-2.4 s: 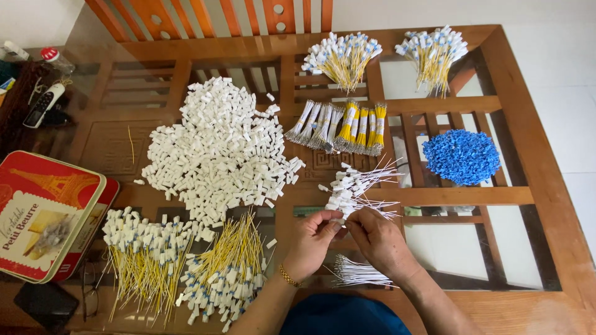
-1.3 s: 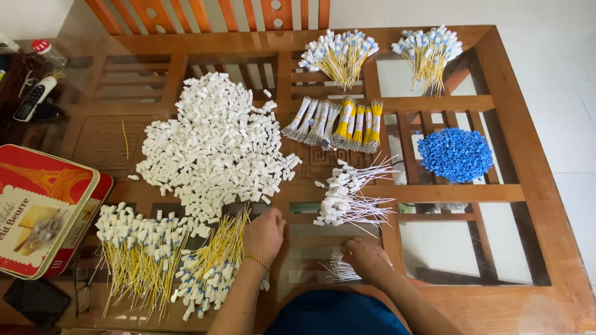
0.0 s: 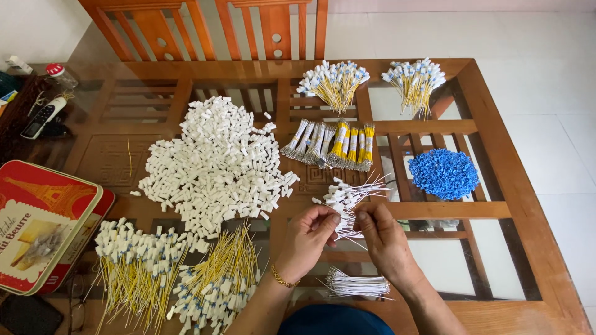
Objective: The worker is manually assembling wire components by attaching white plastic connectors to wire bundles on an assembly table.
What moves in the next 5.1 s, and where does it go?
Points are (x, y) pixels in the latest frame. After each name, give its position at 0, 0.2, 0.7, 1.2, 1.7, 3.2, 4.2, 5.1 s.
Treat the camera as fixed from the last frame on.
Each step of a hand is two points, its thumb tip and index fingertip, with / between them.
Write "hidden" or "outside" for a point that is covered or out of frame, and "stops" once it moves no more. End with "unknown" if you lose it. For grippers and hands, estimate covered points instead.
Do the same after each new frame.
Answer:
white wire: (354, 219) (352, 221) (354, 221) (353, 223) (342, 225) hidden hidden hidden
white wire: hidden hidden hidden hidden hidden (354, 207) (359, 222) (349, 223)
left hand: (338, 222)/(339, 219) (339, 222)/(340, 219) (333, 223)/(338, 215) (336, 231)/(340, 218) (330, 229)/(334, 218) (302, 201)/(299, 193) (337, 225)/(336, 206) (340, 226)/(337, 214)
right hand: (358, 220)/(354, 217) (347, 231)/(349, 226) (351, 227)/(354, 225) (352, 230)/(357, 225) (344, 227)/(347, 227) (357, 208)/(356, 206) (361, 231)/(359, 226) (354, 233)/(354, 226)

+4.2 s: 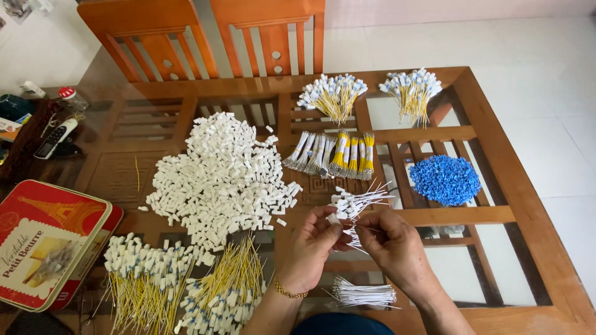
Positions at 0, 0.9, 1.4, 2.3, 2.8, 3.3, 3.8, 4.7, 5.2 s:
small bunch of white wires: hidden hidden hidden (348, 265) (346, 258) (353, 244) (359, 224) stops
white wire: (359, 225) (349, 226) (345, 228) hidden hidden hidden hidden hidden hidden
left hand: (338, 229)/(337, 210) (340, 230)/(338, 218) (337, 231)/(336, 224) (288, 209)/(277, 204) (279, 214)/(265, 211) (279, 226)/(276, 219) (328, 233)/(329, 225) (333, 232)/(332, 221) (326, 231)/(326, 217)
right hand: (361, 234)/(360, 229) (355, 236)/(354, 229) (350, 234)/(351, 233) (348, 273)/(349, 262) (349, 259)/(352, 260) (352, 248)/(348, 251) (352, 233)/(346, 235) (346, 238)/(346, 238) (351, 235)/(358, 237)

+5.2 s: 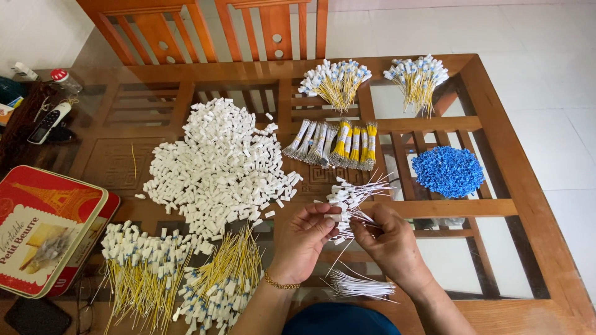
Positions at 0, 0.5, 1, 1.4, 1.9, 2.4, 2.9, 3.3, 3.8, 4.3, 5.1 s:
small bunch of white wires: (363, 220) (363, 223) (360, 227) (362, 223) (361, 226) (363, 225) (364, 225) (360, 228) (353, 224) (358, 234) (383, 213)
left hand: (329, 223)/(329, 209) (328, 222)/(330, 212) (330, 223)/(333, 212) (329, 223)/(331, 213) (331, 223)/(333, 213) (331, 223)/(332, 212) (329, 222)/(333, 211) (338, 227)/(341, 218) (336, 222)/(336, 215) (330, 201)/(330, 194) (283, 205)/(280, 201)
right hand: (354, 228)/(362, 230) (356, 229)/(359, 223) (354, 230)/(356, 224) (353, 228)/(359, 227) (356, 232)/(357, 227) (361, 232)/(362, 226) (361, 232)/(363, 226) (355, 233)/(356, 228) (346, 229)/(348, 228) (347, 238)/(362, 243) (374, 221)/(374, 228)

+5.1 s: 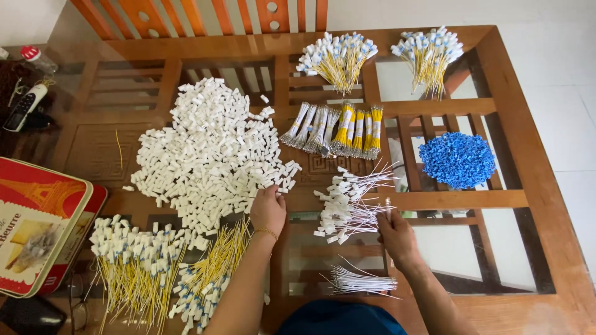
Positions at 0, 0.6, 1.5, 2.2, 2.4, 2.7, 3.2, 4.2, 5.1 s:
small bunch of white wires: (388, 209) (369, 224) (368, 229) (353, 211) (359, 203) (362, 201) (371, 216) (370, 234) (360, 228)
white plastic connector: hidden (333, 215) (347, 227) hidden hidden hidden hidden hidden hidden
white plastic connector: hidden hidden hidden hidden hidden (292, 200) (335, 217) (341, 225) (340, 223)
left hand: (281, 198)/(278, 193) (324, 219)/(327, 213) (341, 232)/(338, 229) (275, 203)/(264, 201) (273, 202)/(263, 201) (294, 205)/(294, 200) (332, 220)/(335, 210) (331, 226)/(334, 217) (333, 224)/(334, 215)
right hand: (379, 218)/(378, 225) (357, 236)/(357, 233) (361, 243)/(361, 235) (348, 216)/(350, 217) (355, 209)/(354, 202) (349, 207)/(348, 210) (349, 224)/(353, 224) (362, 241)/(362, 229) (355, 230)/(354, 225)

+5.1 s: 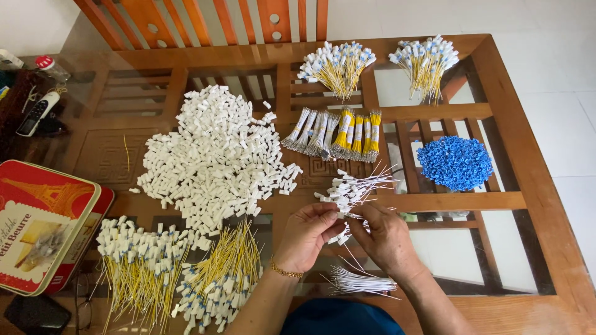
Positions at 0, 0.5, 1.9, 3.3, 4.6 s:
small bunch of white wires: (359, 219) (353, 213) (349, 210) (367, 230) (347, 219)
white plastic connector: hidden hidden (312, 218) (338, 226) (336, 219)
left hand: (333, 215)/(335, 208) (337, 210)/(335, 206) (312, 223)/(311, 210) (334, 237)/(333, 225) (334, 225)/(334, 217)
right hand: (354, 221)/(353, 217) (349, 217)/(349, 214) (345, 217)/(344, 216) (360, 241)/(363, 238) (343, 226)/(347, 228)

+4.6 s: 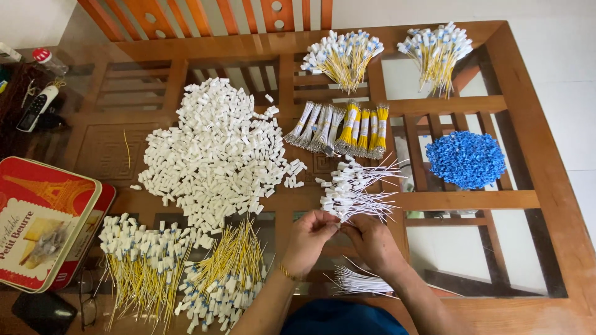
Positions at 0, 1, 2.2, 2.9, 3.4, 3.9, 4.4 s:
small bunch of white wires: (351, 223) (354, 215) (370, 241) (366, 236) (348, 222) (359, 211) (349, 224)
white plastic connector: (339, 221) (331, 250) stops
white plastic connector: hidden (324, 203) (337, 222) (340, 225) (335, 220) (338, 246) (338, 246)
left hand: (337, 229)/(337, 222) (329, 211)/(332, 199) (324, 236)/(328, 224) (333, 235)/(333, 230) (332, 219)/(328, 215) (286, 191)/(284, 179) (286, 224)/(289, 216)
right hand: (346, 230)/(351, 232) (347, 221)/(347, 217) (355, 251)/(355, 242) (355, 246)/(357, 240) (344, 230)/(344, 224) (358, 218)/(361, 209) (346, 230)/(343, 228)

